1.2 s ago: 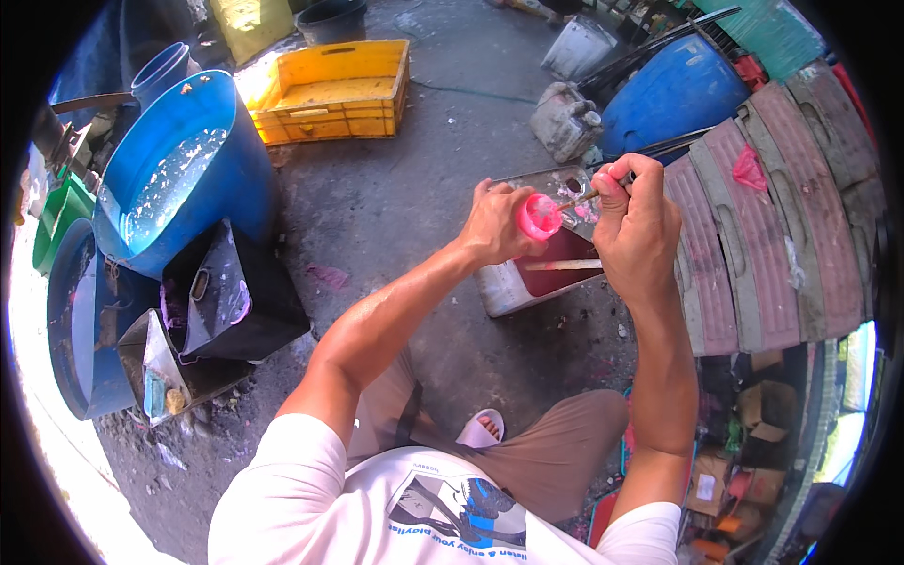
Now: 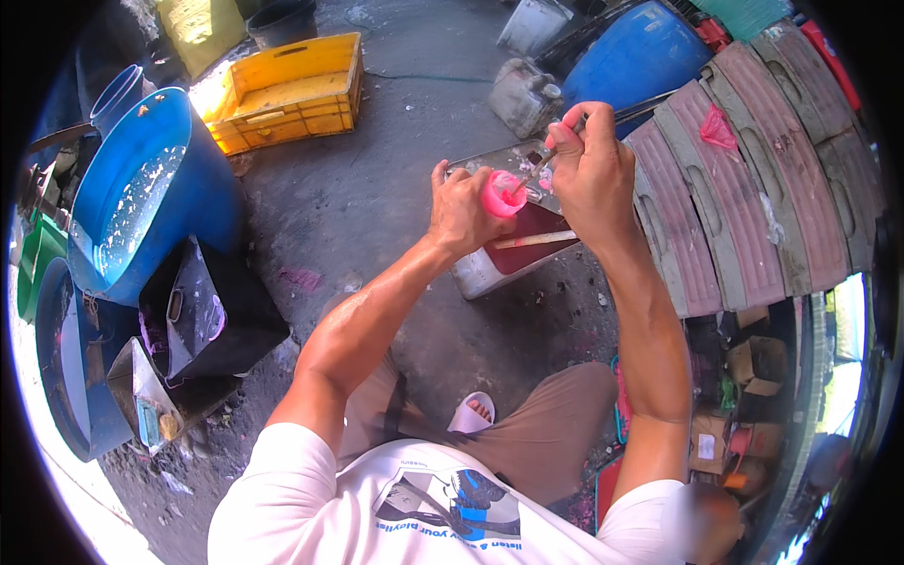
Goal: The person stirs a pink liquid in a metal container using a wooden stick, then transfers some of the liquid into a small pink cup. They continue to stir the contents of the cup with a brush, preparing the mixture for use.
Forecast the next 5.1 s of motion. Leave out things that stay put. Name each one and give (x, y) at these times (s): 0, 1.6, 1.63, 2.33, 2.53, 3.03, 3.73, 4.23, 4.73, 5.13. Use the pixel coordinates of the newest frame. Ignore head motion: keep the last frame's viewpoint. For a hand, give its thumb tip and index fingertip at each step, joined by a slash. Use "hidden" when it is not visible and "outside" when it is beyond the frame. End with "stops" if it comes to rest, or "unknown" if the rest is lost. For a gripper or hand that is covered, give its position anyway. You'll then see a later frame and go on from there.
small pink cup: (503, 195) (497, 200) (498, 202) (504, 197) (503, 196) (485, 194) (483, 197) (487, 206) (498, 193) (521, 163)
thin stirring brush: (544, 161) (541, 171) (550, 165) (539, 167) (550, 165) (522, 170) (522, 174) (529, 202) (530, 200) (544, 170)
left hand: (509, 219)/(494, 177) (504, 226)/(490, 182) (504, 226)/(490, 182) (510, 224)/(495, 178) (510, 222)/(495, 180) (501, 221)/(486, 174) (494, 224)/(486, 175) (491, 233)/(487, 186) (496, 217)/(500, 169) (509, 184)/(530, 144)
right hand: (548, 125)/(569, 124) (552, 130)/(571, 129) (557, 124)/(577, 123) (537, 136)/(559, 130) (559, 123)/(578, 123) (524, 138)/(534, 139) (527, 144)/(536, 146) (542, 192)/(555, 191) (553, 226)/(559, 214) (566, 182)/(568, 184)

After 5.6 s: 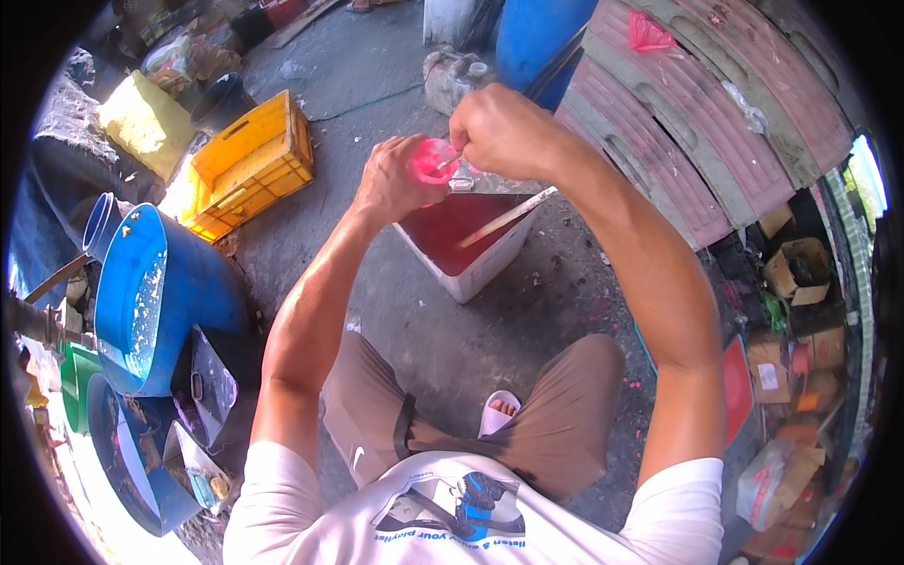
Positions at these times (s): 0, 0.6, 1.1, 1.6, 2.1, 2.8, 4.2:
small pink cup: (434, 162) (449, 220) (451, 238) (471, 308) (500, 330) (515, 327) (513, 324)
thin stirring brush: (452, 158) (472, 189) (477, 221) (533, 283) (513, 318) (525, 336) (523, 330)
left hand: (441, 188)/(430, 139) (460, 244)/(447, 196) (456, 257)/(449, 218) (470, 326)/(470, 272) (498, 345)/(506, 311) (511, 339)/(515, 308) (511, 337)/(515, 312)
right hand: (468, 145)/(463, 143) (464, 183)/(472, 184) (469, 215)/(475, 217) (542, 295)/(546, 279) (525, 331)/(530, 330) (530, 341)/(538, 344) (529, 339)/(535, 340)

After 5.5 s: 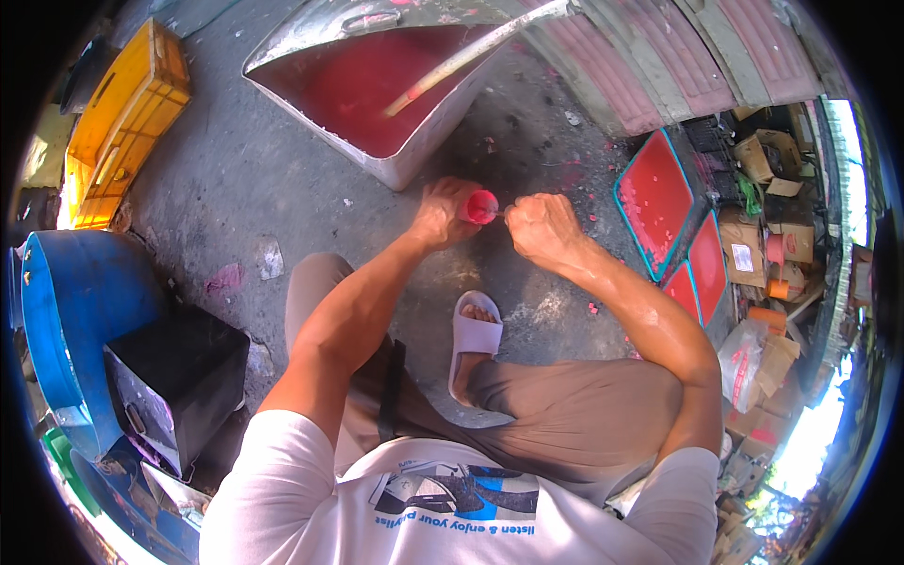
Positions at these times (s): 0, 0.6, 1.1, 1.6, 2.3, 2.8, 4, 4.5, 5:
thin stirring brush: (500, 213) (499, 216) (507, 203) (521, 200) (495, 216) (507, 216) (510, 199) (513, 195) (502, 201)
right hand: (511, 222)/(518, 224) (518, 228)/(525, 230) (526, 226)/(531, 228) (536, 223)/(542, 224) (510, 225)/(513, 226) (516, 214)/(524, 217) (518, 211)/(528, 213) (521, 208)/(528, 209) (638, 216)/(651, 213)

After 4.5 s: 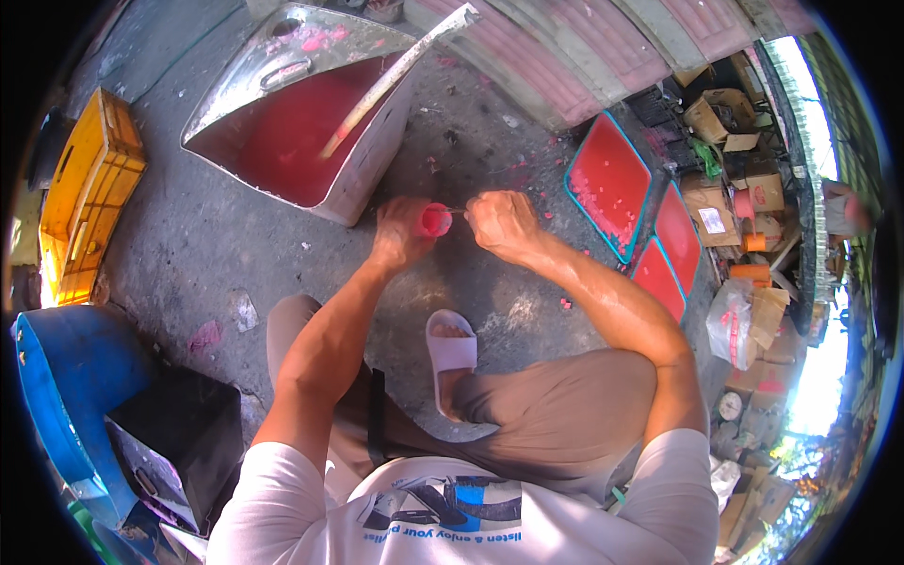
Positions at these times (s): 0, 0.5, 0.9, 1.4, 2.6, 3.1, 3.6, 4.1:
small pink cup: (434, 220) (419, 223) (412, 230) (423, 231) (423, 232) (424, 232) (435, 224) (435, 216)
thin stirring brush: (458, 210) (452, 217) (442, 226) (459, 228) (458, 230) (458, 229) (463, 217) (470, 197)
handful of pink wax bits: (582, 185) (582, 185) (582, 185) (580, 185) (569, 191) (587, 185) (488, 167) hidden
left hand: (430, 240)/(428, 204) (423, 243)/(417, 208) (415, 245)/(410, 211) (421, 248)/(421, 213) (422, 248)/(422, 214) (423, 248)/(424, 214) (435, 241)/(431, 209) (440, 234)/(434, 207)
right hand: (467, 221)/(475, 221) (593, 202)/(606, 197) (581, 207)/(590, 193) (564, 192)/(587, 179) (557, 198)/(563, 190) (578, 186)/(577, 189) (476, 189)/(468, 185) (510, 148)/(504, 137)

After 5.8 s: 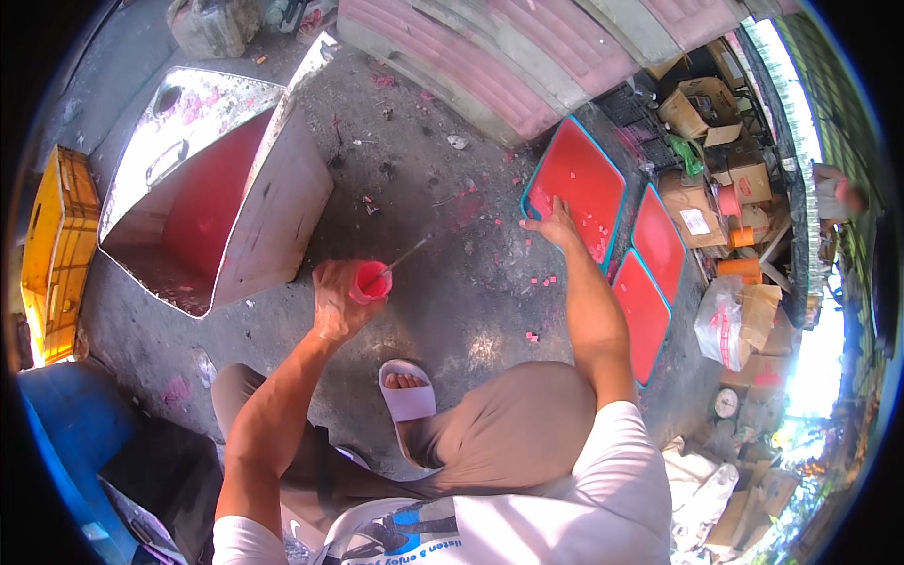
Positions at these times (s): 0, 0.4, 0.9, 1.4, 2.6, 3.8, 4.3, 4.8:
thin stirring brush: (404, 257) (395, 251) (397, 256) (400, 256) (382, 263) (386, 272) stops
left hand: (381, 295)/(369, 268) (371, 293)/(360, 262) (374, 293)/(366, 265) (376, 293)/(367, 265) (362, 299)/(353, 269) stops
right hand: (526, 223)/(559, 194) (510, 211)/(545, 182) (515, 218)/(524, 210) (539, 244)/(581, 236) (579, 239)/(591, 237) (550, 246)/(570, 244) (550, 242)/(562, 244) (553, 239)/(560, 245)

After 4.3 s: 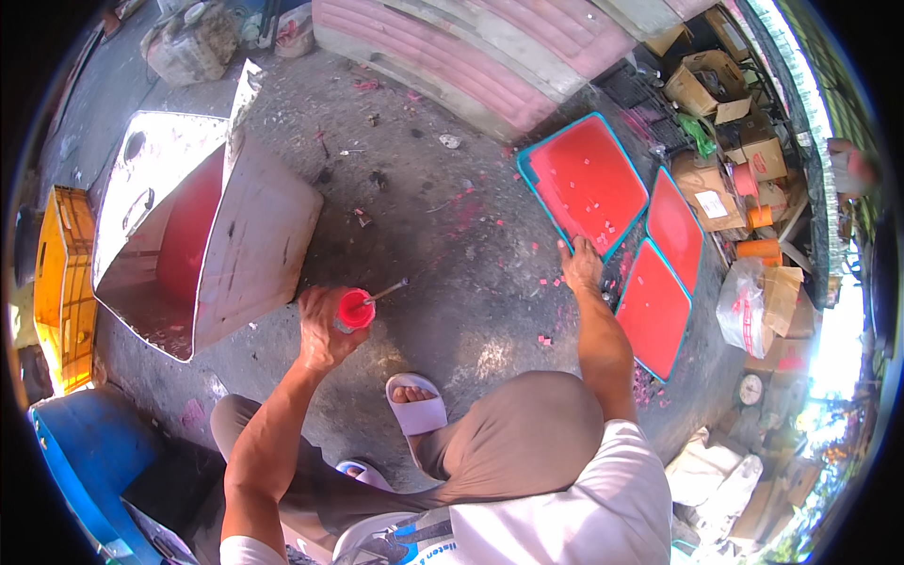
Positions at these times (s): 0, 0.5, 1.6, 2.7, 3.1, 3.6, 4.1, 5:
small pink cup: (355, 311) (355, 310) (371, 294) (374, 309) (357, 303) (365, 300) stops
thin stirring brush: (384, 292) (382, 292) (387, 291) (374, 315) (354, 307) (371, 313) stops
teal-rimmed tray of pink wax: (585, 184) (585, 185) (574, 210) stops
left hand: (362, 326)/(350, 292) (362, 324)/(351, 291) (381, 309)/(364, 281) (381, 324)/(365, 294) (362, 321)/(348, 291) (368, 318)/(359, 286) stops
right hand: (562, 243)/(575, 244) (564, 240)/(572, 246) (388, 290)/(384, 280) (392, 329)/(399, 321) (372, 313)/(373, 304) (388, 314)/(393, 307) (379, 318)/(399, 313) (384, 315)/(405, 310)

